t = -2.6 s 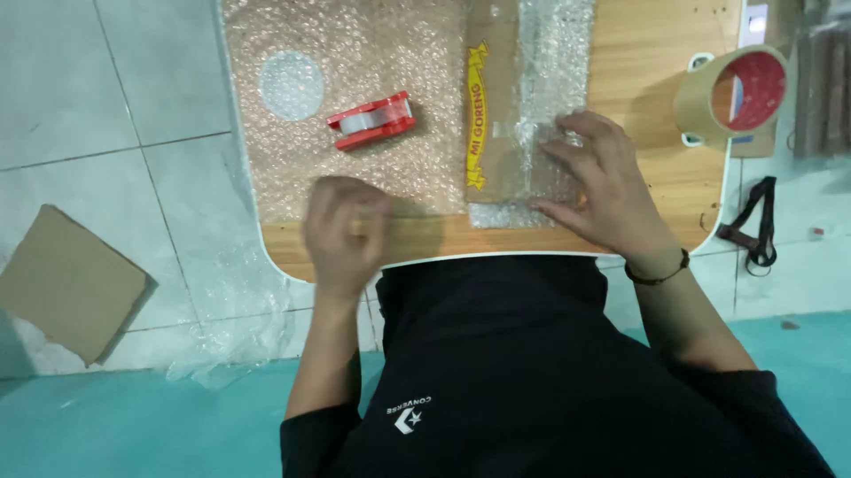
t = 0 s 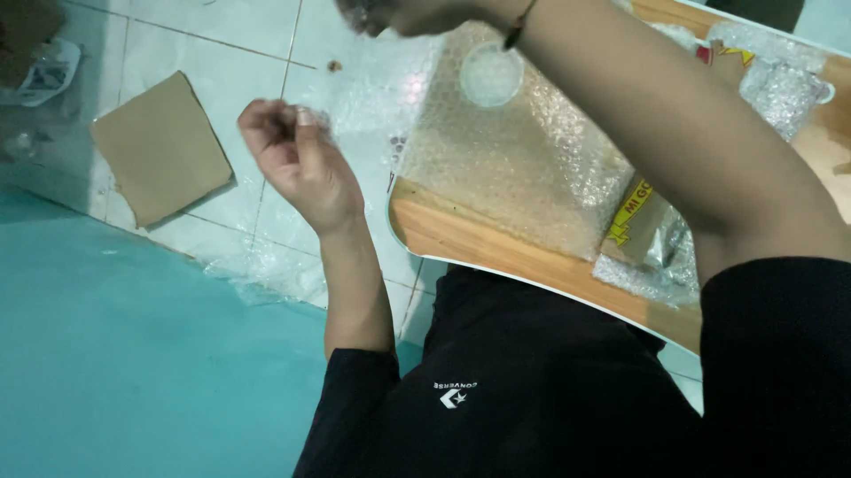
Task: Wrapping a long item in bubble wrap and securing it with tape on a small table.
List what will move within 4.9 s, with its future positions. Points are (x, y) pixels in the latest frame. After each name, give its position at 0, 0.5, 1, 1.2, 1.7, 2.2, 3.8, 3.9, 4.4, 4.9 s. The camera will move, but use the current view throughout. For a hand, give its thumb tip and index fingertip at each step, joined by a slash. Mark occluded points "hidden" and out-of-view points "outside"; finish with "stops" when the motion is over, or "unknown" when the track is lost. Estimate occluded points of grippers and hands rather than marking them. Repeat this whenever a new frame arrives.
long cardboard package with yellow label: (691, 199) (691, 199) (691, 199) (691, 199) (691, 199) (691, 199) (691, 199) (691, 199) (691, 199) (739, 180)
bubble wrap sheet: (472, 119) (478, 110) (477, 109) (482, 110) (503, 141) (499, 140) (502, 112) (503, 112) (501, 106) (709, 117)
left hand: (309, 109)/(272, 101) (304, 104)/(301, 83) (283, 99)/(270, 75) (271, 98)/(277, 74) (288, 105)/(295, 95) (294, 112)/(298, 113) (332, 138)/(300, 112) (338, 135)/(313, 109) (340, 100)/(299, 64) (577, 84)/(585, 64)

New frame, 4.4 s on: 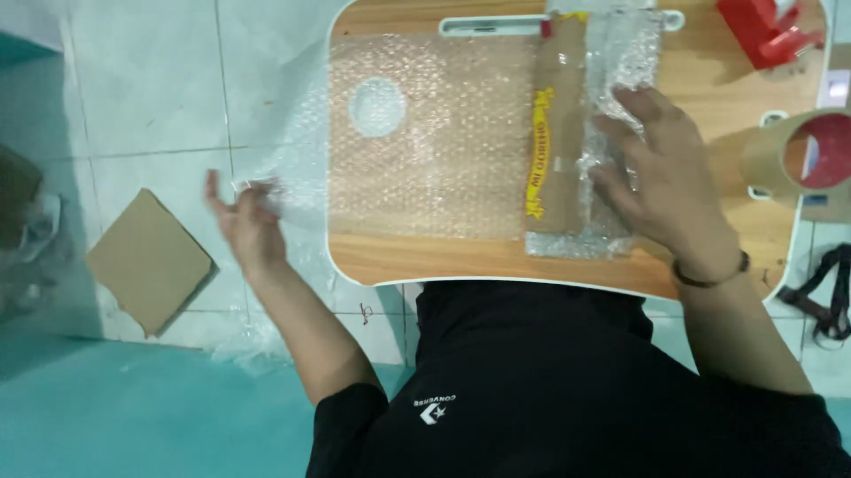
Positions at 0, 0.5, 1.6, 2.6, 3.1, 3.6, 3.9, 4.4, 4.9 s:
long cardboard package with yellow label: (589, 133) (575, 138) (561, 163) (533, 211) (535, 202) (530, 214) stops
bubble wrap sheet: (399, 137) (450, 132) (658, 171) (550, 149) (545, 146) (538, 163) (530, 168) stops
left hand: (251, 190)/(208, 174) (307, 157)/(292, 145) (653, 32)/(632, 34) (446, 161)/(378, 60) (445, 134)/(390, 57) (452, 132)/(407, 64) stops
right hand: (593, 171)/(598, 121) (567, 184)/(572, 137) (621, 233)/(611, 249) (625, 164)/(638, 138) (635, 132)/(658, 128) (505, 145)/(491, 114) (488, 138)/(489, 128) (487, 146)/(488, 116) (487, 140)/(492, 124)

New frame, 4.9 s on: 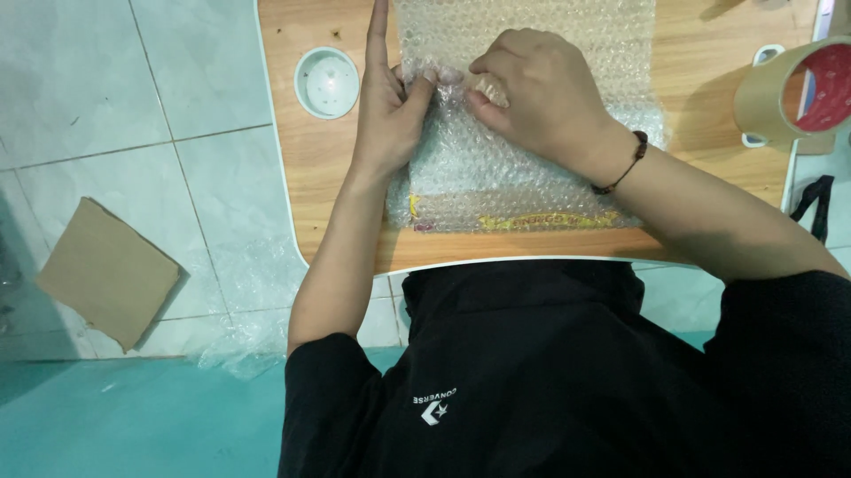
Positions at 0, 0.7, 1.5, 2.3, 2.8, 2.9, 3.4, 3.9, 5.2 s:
long cardboard package with yellow label: (521, 167) (521, 166) (524, 168) (525, 163) (526, 160) (525, 160) (518, 163) (555, 150) (555, 150)
bubble wrap sheet: (523, 119) (524, 118) (526, 110) (532, 96) (528, 94) (528, 94) (516, 92) (571, 73) (571, 73)
strip of clear tape: hidden (457, 81) (468, 95) (564, 116) (604, 127) (616, 128) (817, 208) (801, 186) (659, 212)
left hand: (432, 78)/(379, 0) (430, 77)/outside (446, 77)/outside (442, 75)/outside (433, 76)/outside (439, 72)/outside (433, 70)/outside (478, 129)/(484, 82) (675, 215)/(680, 206)
right hand: (475, 88)/(479, 69) (484, 84)/(488, 79) (489, 115)/(485, 104) (677, 189)/(699, 200) (759, 167)/(785, 167) (777, 177)/(804, 156) (845, 210)/outside (835, 239)/outside (648, 224)/(646, 204)

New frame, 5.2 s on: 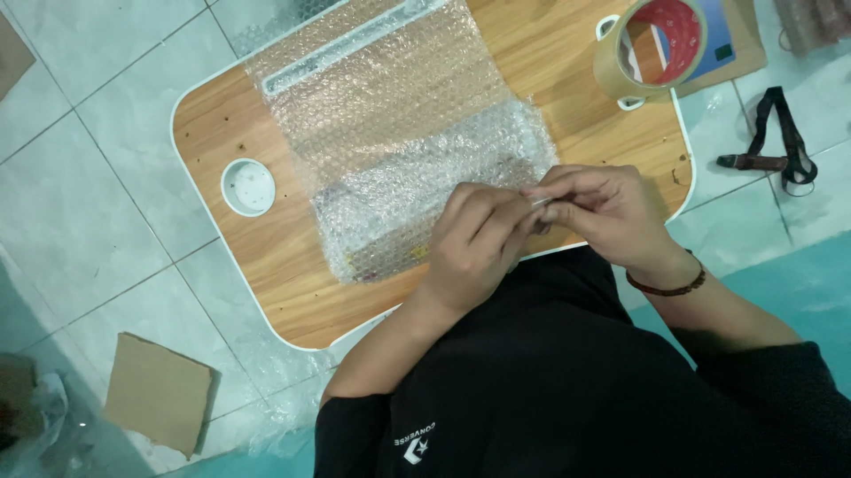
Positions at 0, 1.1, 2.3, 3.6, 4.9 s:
bubble wrap sheet: (399, 133) (399, 133) (399, 133) (379, 63) (375, 89)
strip of clear tape: (536, 203) (502, 208) hidden hidden hidden
left hand: (538, 206)/(535, 198) (507, 207)/(508, 193) (338, 243)/(341, 227) outside (219, 35)/outside
right hand: (543, 213)/(535, 195) (513, 229)/(501, 216) (723, 108)/(728, 104) outside outside

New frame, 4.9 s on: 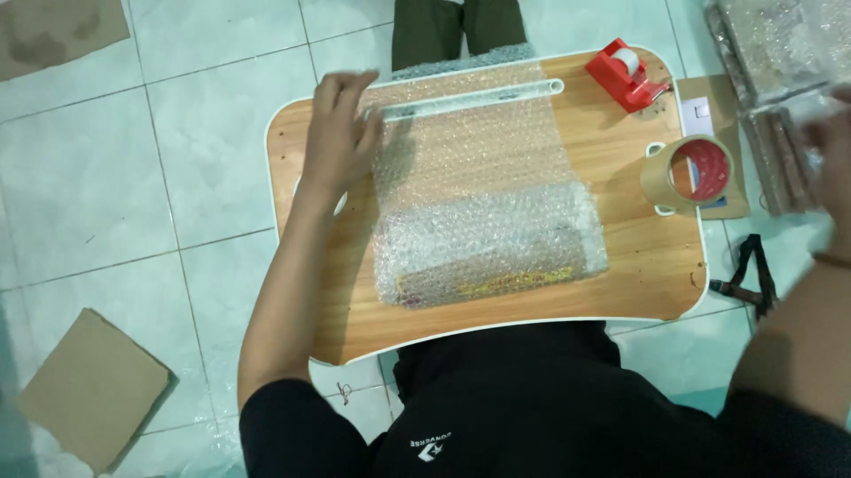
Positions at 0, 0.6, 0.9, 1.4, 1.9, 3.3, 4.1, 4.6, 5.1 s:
long cardboard package with yellow label: (489, 246) (489, 246) (489, 246) (489, 246) (489, 246) (469, 208) (468, 191) (475, 195) (470, 188)
bubble wrap sheet: (476, 179) (469, 186) (469, 186) (469, 186) (469, 186) (462, 173) (465, 180) (473, 162) (466, 154)
left hand: (380, 112)/(379, 76) (364, 211)/(360, 219) (366, 213)/(362, 221) (366, 212)/(361, 220) (360, 210)/(359, 218) (350, 185)/(351, 187) (389, 234)/(382, 227) (380, 224)/(366, 231) (373, 171)/(371, 151)
right hand: (818, 129)/(803, 141) (699, 284)/(704, 275) (692, 276)/(702, 281) (688, 283)/(698, 291) (704, 287)/(715, 283) (553, 175)/(559, 149) (549, 203)/(550, 188) (592, 219)/(572, 184) (536, 152)/(534, 127)

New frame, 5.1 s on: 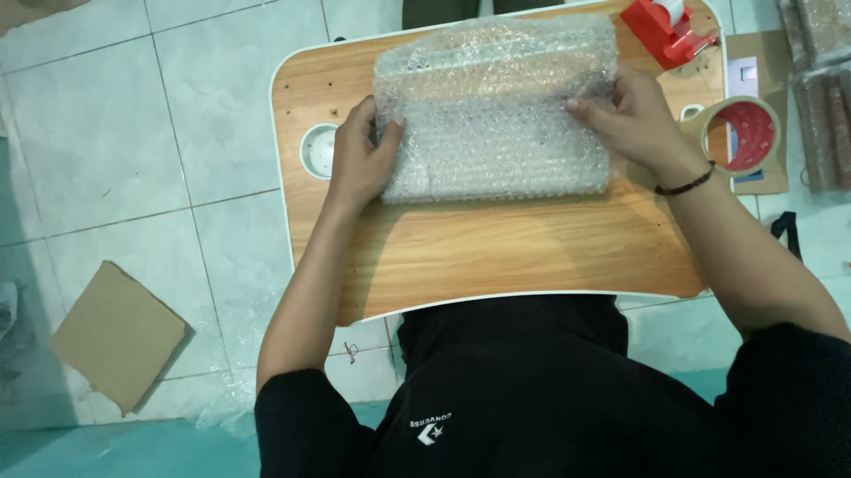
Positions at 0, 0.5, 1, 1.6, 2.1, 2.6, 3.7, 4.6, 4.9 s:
long cardboard package with yellow label: (499, 149) (494, 144) (494, 159) (496, 161) (506, 118) (495, 187) (494, 191) (487, 193) (475, 208)
bubble wrap sheet: (496, 113) (492, 113) (493, 133) (495, 139) (502, 105) (495, 197) (494, 191) (487, 193) (475, 208)
left hand: (396, 126)/(395, 105) (392, 123)/(390, 103) (406, 114)/(390, 113) (408, 118)/(402, 112) (405, 153)/(391, 150) (420, 255)/(423, 243) (414, 201)/(404, 209) (405, 199)/(398, 184) (483, 219)/(435, 165)
right hand: (573, 112)/(572, 84) (569, 106)/(571, 84) (563, 114)/(570, 97) (568, 100)/(573, 82) (585, 119)/(601, 101) (579, 236)/(575, 230) (575, 185)/(584, 193) (574, 197)/(561, 131) (519, 277)/(545, 180)

